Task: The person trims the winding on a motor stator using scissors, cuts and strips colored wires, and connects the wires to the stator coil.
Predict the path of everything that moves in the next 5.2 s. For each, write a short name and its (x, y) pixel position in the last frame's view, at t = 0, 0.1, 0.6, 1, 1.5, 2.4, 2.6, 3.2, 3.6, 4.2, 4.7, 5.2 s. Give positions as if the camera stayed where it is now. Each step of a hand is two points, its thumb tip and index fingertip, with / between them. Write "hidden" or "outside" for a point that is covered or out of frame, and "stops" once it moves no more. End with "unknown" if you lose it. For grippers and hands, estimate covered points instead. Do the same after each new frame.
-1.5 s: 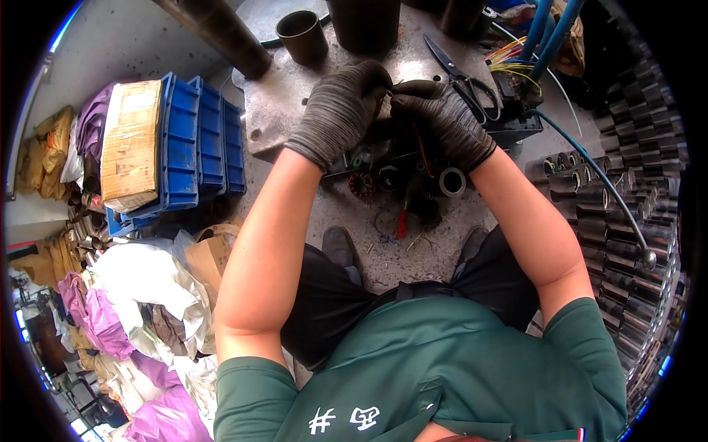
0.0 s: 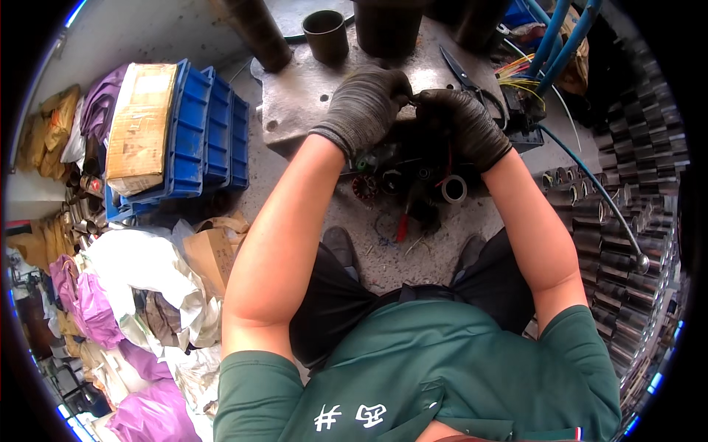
copper-wound motor stator: hidden hidden hidden hidden hidden (386, 86) (377, 88) (376, 86) (371, 91) stops
red lead wire: (448, 155) (450, 157) (445, 147) (441, 140) hidden hidden hidden hidden hidden hidden hidden hidden
left hand: (400, 100)/(403, 91) (404, 98)/(405, 90) (408, 95)/(407, 89) (406, 94)/(409, 92) (397, 98)/(399, 89) (383, 100)/(390, 88) (377, 107)/(375, 93) (374, 119)/(389, 97) (371, 119)/(373, 106) (360, 116)/(375, 100) (359, 122)/(364, 123) (366, 107)/(371, 100)
right hand: (427, 97)/(428, 108) (428, 103)/(425, 111) (421, 107)/(424, 102) (422, 96)/(416, 91) (414, 102)/(414, 88) (394, 108)/(397, 88) (388, 112)/(390, 93) (383, 111)/(381, 90) (382, 99)/(381, 88) (375, 101)/(370, 90) (371, 103)/(374, 89) (368, 103)/(369, 92)

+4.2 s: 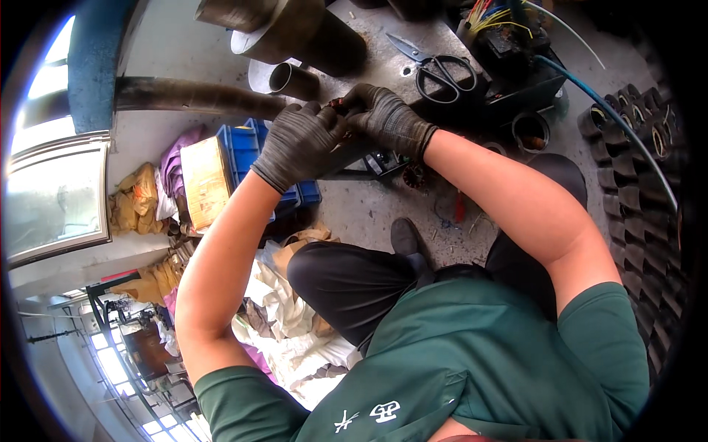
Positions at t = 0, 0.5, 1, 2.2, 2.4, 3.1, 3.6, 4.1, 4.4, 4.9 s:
left hand: (334, 140)/(338, 122) (346, 140)/(352, 137) (336, 131)/(337, 123) (341, 138)/(347, 129) (335, 128)/(335, 111) (343, 115)/(348, 111) (359, 124)/(358, 113) (364, 134)/(369, 130) (372, 123)/(386, 121) (390, 133)/(390, 120)
right hand: (347, 119)/(342, 110) (345, 122)/(344, 108) (343, 123)/(342, 112) (344, 117)/(343, 108) (342, 122)/(344, 112) (357, 113)/(352, 104) (383, 121)/(378, 118) (393, 134)/(392, 139) (398, 142)/(397, 146) (401, 142)/(401, 145)

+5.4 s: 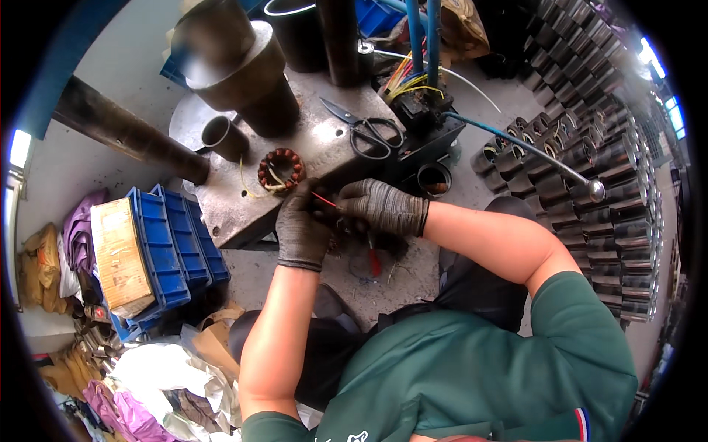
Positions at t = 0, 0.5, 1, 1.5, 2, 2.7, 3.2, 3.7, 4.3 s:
red lead wire: (326, 201) (337, 193) (337, 214) (336, 232) (333, 225) stops
small dark rag: (392, 244) (392, 244) (392, 244) (392, 244) (392, 244) (392, 244) (399, 232) (431, 236) hidden
left hand: (306, 181)/(313, 179) (300, 171)/(311, 174) (300, 168)/(298, 170) (293, 170)/(291, 173) (280, 187)/(292, 189) (145, 237)/(156, 226) (150, 240)/(160, 231) (153, 240)/(163, 233) (156, 235)/(167, 229)
right hand: (340, 207)/(341, 213) (365, 206)/(363, 213) (368, 252)/(366, 256) (368, 279)/(363, 280) (413, 259)/(400, 256) (434, 269)/(421, 255) (394, 229)/(392, 217) (425, 233)/(435, 227) (408, 210)/(407, 219)

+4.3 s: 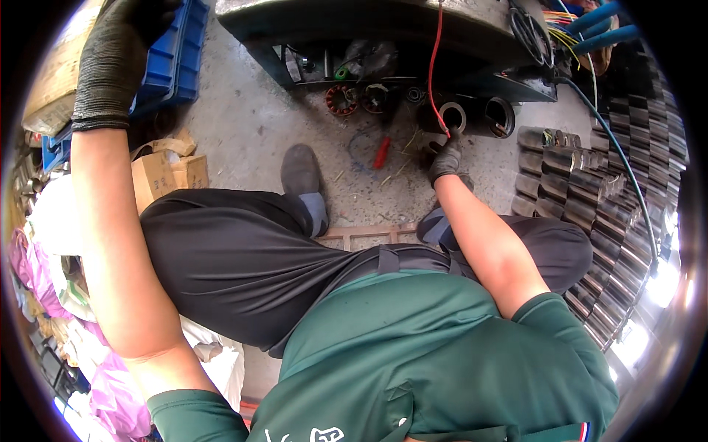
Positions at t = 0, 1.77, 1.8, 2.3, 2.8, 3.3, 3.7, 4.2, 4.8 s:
red lead wire: (433, 64) (433, 64) (433, 64) (433, 64) (433, 64) (433, 64) (433, 64) (433, 64) (450, 71)
cream insulating sleeve: hidden hidden hidden (467, 135) (514, 93) (468, 5) outside (482, 142) (480, 150)
yellow wire scrap: hidden hidden hidden (454, 109) (486, 45) (501, 78) (464, 115) hidden hidden
left hand: outside outside outside outside outside (507, 25)/(503, 31) outside (485, 176)/(478, 174) (444, 110)/(445, 104)
right hand: (448, 127)/(437, 135) (410, 146)/(413, 146) (410, 148)/(414, 147) (473, 161)/(467, 156) (528, 128)/(513, 117) (519, 125)/(498, 123) (476, 146)/(472, 140) (484, 155)/(468, 133) (493, 143)/(486, 122)

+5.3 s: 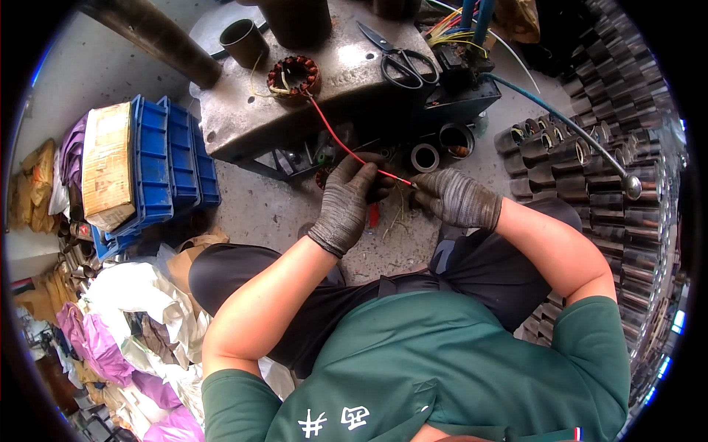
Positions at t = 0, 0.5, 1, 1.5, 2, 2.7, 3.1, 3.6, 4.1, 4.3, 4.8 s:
red lead wire: (348, 151) (345, 149) (347, 146) (353, 132) (341, 121) (321, 121) (360, 142) hidden hidden hidden hidden
cream insulating sleeve: (417, 187) (410, 184) (410, 183) (419, 192) (393, 181) (364, 157) (357, 99) hidden hidden hidden hidden
left hand: (372, 163)/(379, 158) (371, 162)/(377, 158) (372, 162)/(379, 156) (377, 155)/(385, 148) (356, 128)/(362, 128) (391, 185)/(402, 195) (411, 175)/(418, 188) (313, 21)/(318, 12) (303, 57)/(296, 49) (308, 58)/(298, 49) (313, 68)/(299, 59)
right hand: (417, 198)/(416, 187) (411, 197)/(410, 186) (410, 196)/(409, 185) (393, 178)/(394, 182) (379, 165)/(375, 173) (348, 135)/(333, 123) (345, 85)/(336, 70) (323, 57)/(311, 39) (318, 40)/(316, 38) (317, 39)/(315, 38) (311, 39)/(310, 39)

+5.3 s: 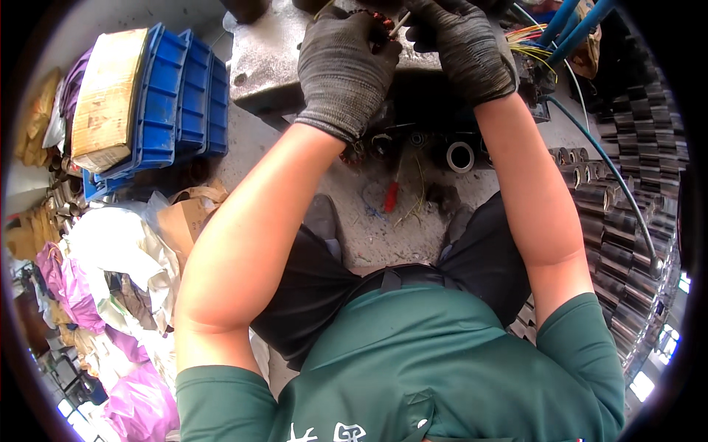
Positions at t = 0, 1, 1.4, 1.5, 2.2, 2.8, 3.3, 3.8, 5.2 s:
red lead wire: hidden outside outside outside (469, 57) (473, 93) (480, 89) (473, 89) outside
cream insulating sleeve: (400, 22) (405, 17) (403, 16) (403, 18) (421, 50) (425, 64) (431, 65) (430, 66) outside
left hand: (394, 44)/(371, 29) (380, 43)/(376, 40) (380, 48)/(369, 42) (386, 50)/(373, 44) (397, 67)/(398, 66) (438, 58)/(445, 70) (434, 56)/(455, 67) (426, 48)/(434, 66) (373, 48)/(369, 36)
right hand: (407, 3)/(400, 4) (399, 8)/(394, 6) (398, 18)/(389, 9) (396, 22)/(386, 13) (494, 51)/(460, 48) (513, 86)/(478, 98) (522, 76)/(493, 95) (514, 70)/(498, 106) outside

